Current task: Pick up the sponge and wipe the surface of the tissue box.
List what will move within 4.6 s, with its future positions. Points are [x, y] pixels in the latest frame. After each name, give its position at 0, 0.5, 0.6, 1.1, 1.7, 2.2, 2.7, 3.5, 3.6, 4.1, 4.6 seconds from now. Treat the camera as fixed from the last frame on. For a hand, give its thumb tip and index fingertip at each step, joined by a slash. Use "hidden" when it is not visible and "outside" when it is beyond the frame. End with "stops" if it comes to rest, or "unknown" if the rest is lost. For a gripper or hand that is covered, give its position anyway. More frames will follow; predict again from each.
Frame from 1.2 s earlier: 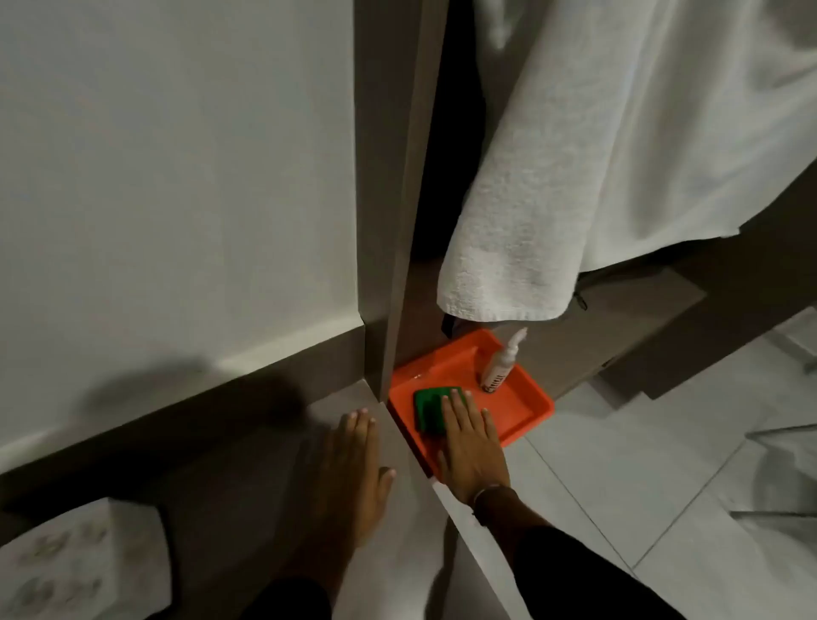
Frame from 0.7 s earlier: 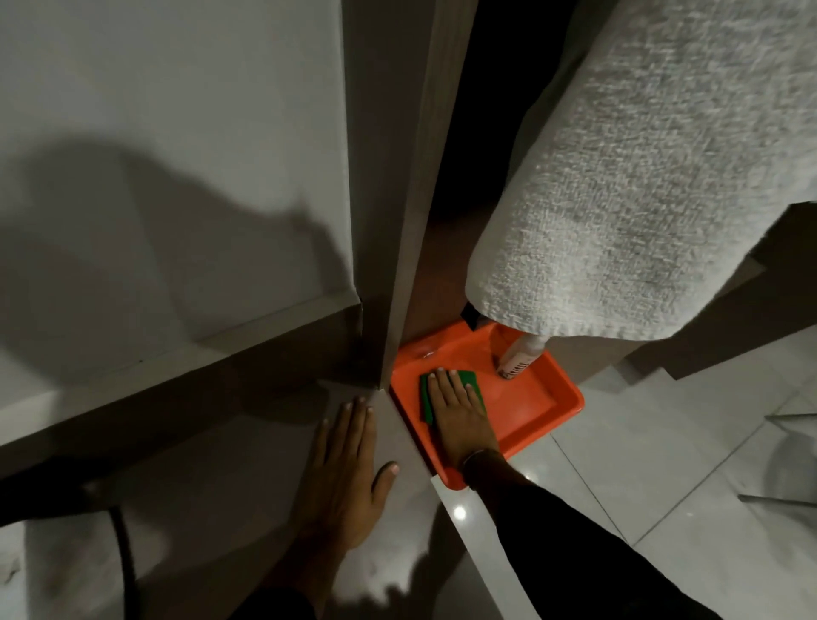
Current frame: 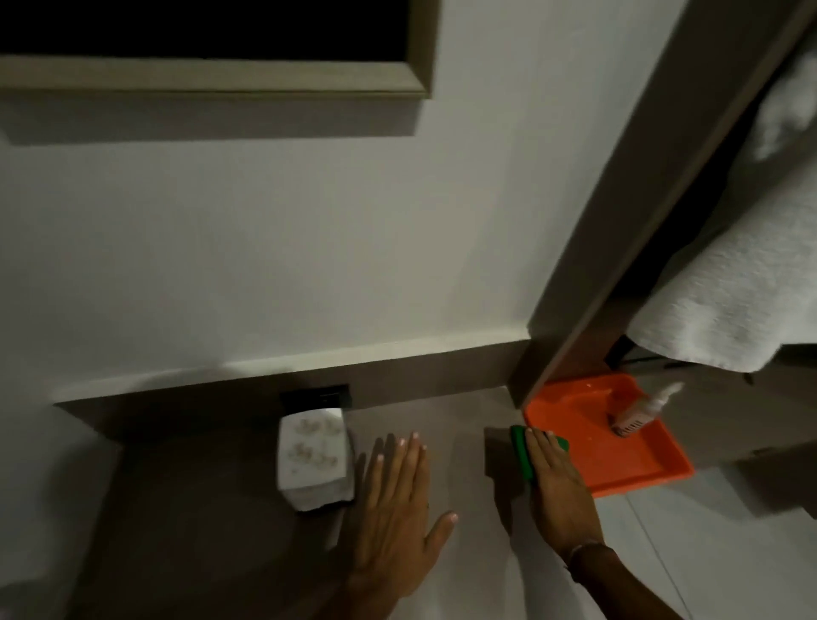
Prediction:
green sponge: [534, 453] [356, 428] [327, 425] [298, 447] [294, 468] [290, 448] [307, 413] [293, 460] [314, 483] [293, 442] [412, 496]
left hand: [454, 507]/[419, 449] [316, 501]/[250, 430] [327, 495]/[268, 425] [334, 504]/[299, 434] [307, 486]/[275, 436] [327, 458]/[275, 408] [326, 490]/[285, 427] [320, 478]/[290, 425] [328, 479]/[294, 419] [318, 490]/[287, 438] [324, 422]/[319, 388]
right hand: [545, 487]/[531, 432] [375, 448]/[349, 401] [349, 440]/[326, 394] [312, 479]/[280, 439] [319, 497]/[273, 465] [296, 477]/[265, 439] [315, 442]/[287, 405] [306, 494]/[272, 463] [336, 507]/[295, 479] [296, 483]/[276, 441] [417, 530]/[411, 474]

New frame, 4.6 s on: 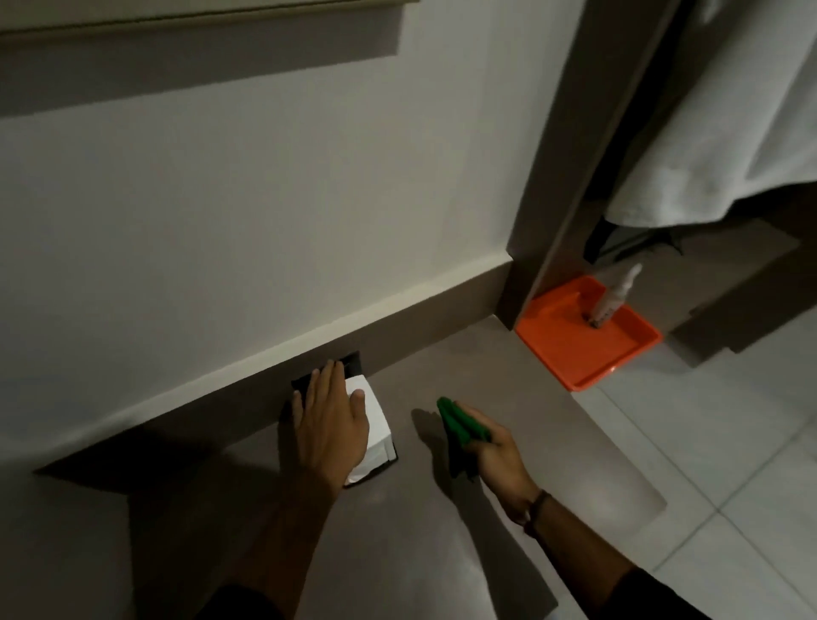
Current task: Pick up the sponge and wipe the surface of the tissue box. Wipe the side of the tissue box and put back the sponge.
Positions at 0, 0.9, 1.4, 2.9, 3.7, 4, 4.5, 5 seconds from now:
green sponge: [461, 427] [412, 424] [419, 412] [406, 434] [405, 452] [400, 441] [411, 433] [388, 412]
left hand: [354, 389]/[336, 360] [388, 407]/[397, 376] [384, 407]/[393, 377] [387, 407]/[395, 377] [385, 408]/[394, 377] [386, 409]/[392, 382] [385, 405]/[391, 376] [358, 391]/[343, 367]
right hand: [474, 454]/[453, 408] [405, 451]/[411, 411] [415, 412]/[411, 394] [400, 455]/[403, 414] [403, 442]/[398, 428] [392, 443]/[400, 420] [407, 446]/[402, 419] [386, 424]/[376, 397]

